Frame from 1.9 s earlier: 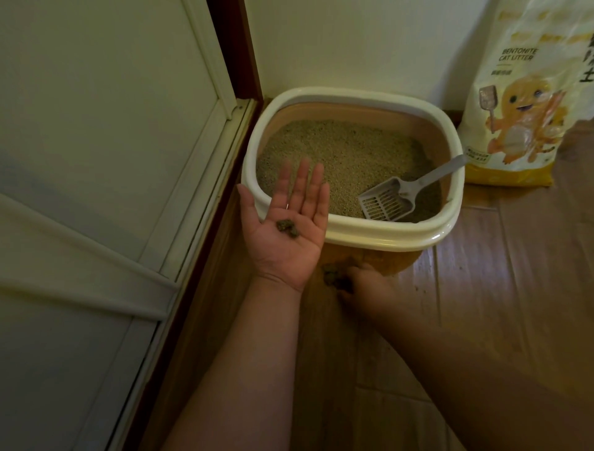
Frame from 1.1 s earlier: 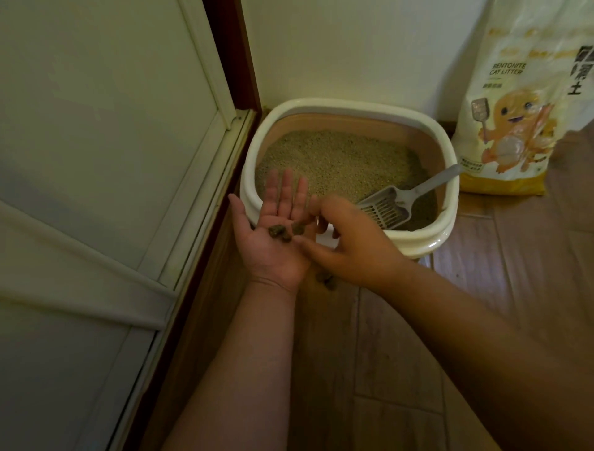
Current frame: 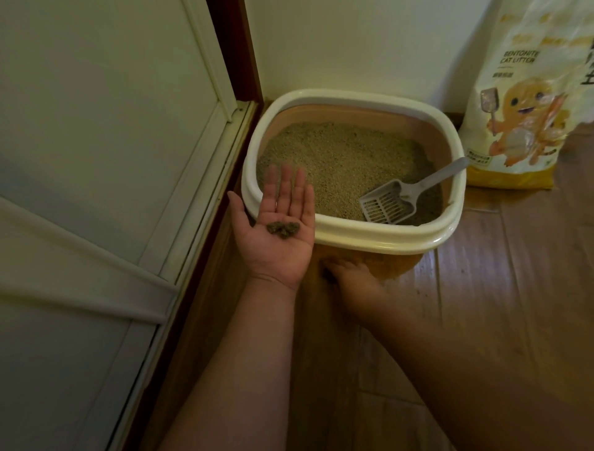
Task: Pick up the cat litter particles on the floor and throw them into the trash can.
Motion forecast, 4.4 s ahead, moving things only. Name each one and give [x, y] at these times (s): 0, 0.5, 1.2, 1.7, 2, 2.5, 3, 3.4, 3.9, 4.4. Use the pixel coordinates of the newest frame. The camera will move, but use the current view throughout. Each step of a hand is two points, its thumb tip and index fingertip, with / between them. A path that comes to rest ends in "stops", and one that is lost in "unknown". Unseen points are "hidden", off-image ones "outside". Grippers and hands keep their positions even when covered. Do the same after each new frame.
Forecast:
small bunch of litter clumps: [278, 229] [284, 228] [276, 227] [273, 230] [272, 228] [274, 230] [278, 226] [228, 203] [254, 216] [295, 220]
small litter clump: [292, 227] [299, 227] [293, 227] [289, 227] [289, 226] [291, 227] [288, 225] [239, 201] [264, 216] [306, 221]
large litter clump: [328, 273] [338, 278] [290, 236] [288, 242] [287, 241] [290, 242] [288, 240] [237, 216] [261, 229] [305, 235]
round litter clump: hidden hidden [313, 297] [313, 297] [313, 296] [346, 227] [292, 214] [240, 191] [265, 205] [314, 208]
left hand: [245, 188]/[289, 175] [250, 187]/[293, 175] [231, 190]/[284, 171] [230, 190]/[282, 170] [231, 188]/[282, 170] [235, 190]/[283, 173] [239, 185]/[288, 171] [193, 165]/[237, 150] [222, 175]/[264, 164] [267, 174]/[310, 165]
right hand: [335, 279]/[323, 256] [335, 281]/[334, 272] [296, 243]/[293, 225] [322, 237]/[322, 233] [315, 306]/[305, 285] [338, 236]/[341, 221] [308, 196]/[301, 180] [317, 278]/[314, 272] [331, 289]/[324, 288] [344, 227]/[346, 224]

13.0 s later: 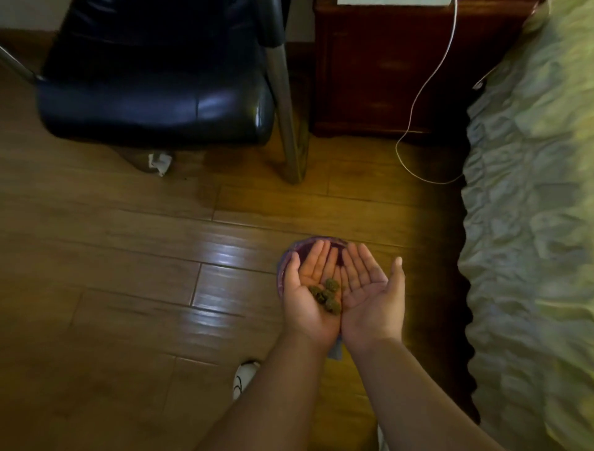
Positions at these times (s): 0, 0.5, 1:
left hand: [303, 252]/[332, 244] [311, 285]/[330, 285] [300, 286]/[318, 283]

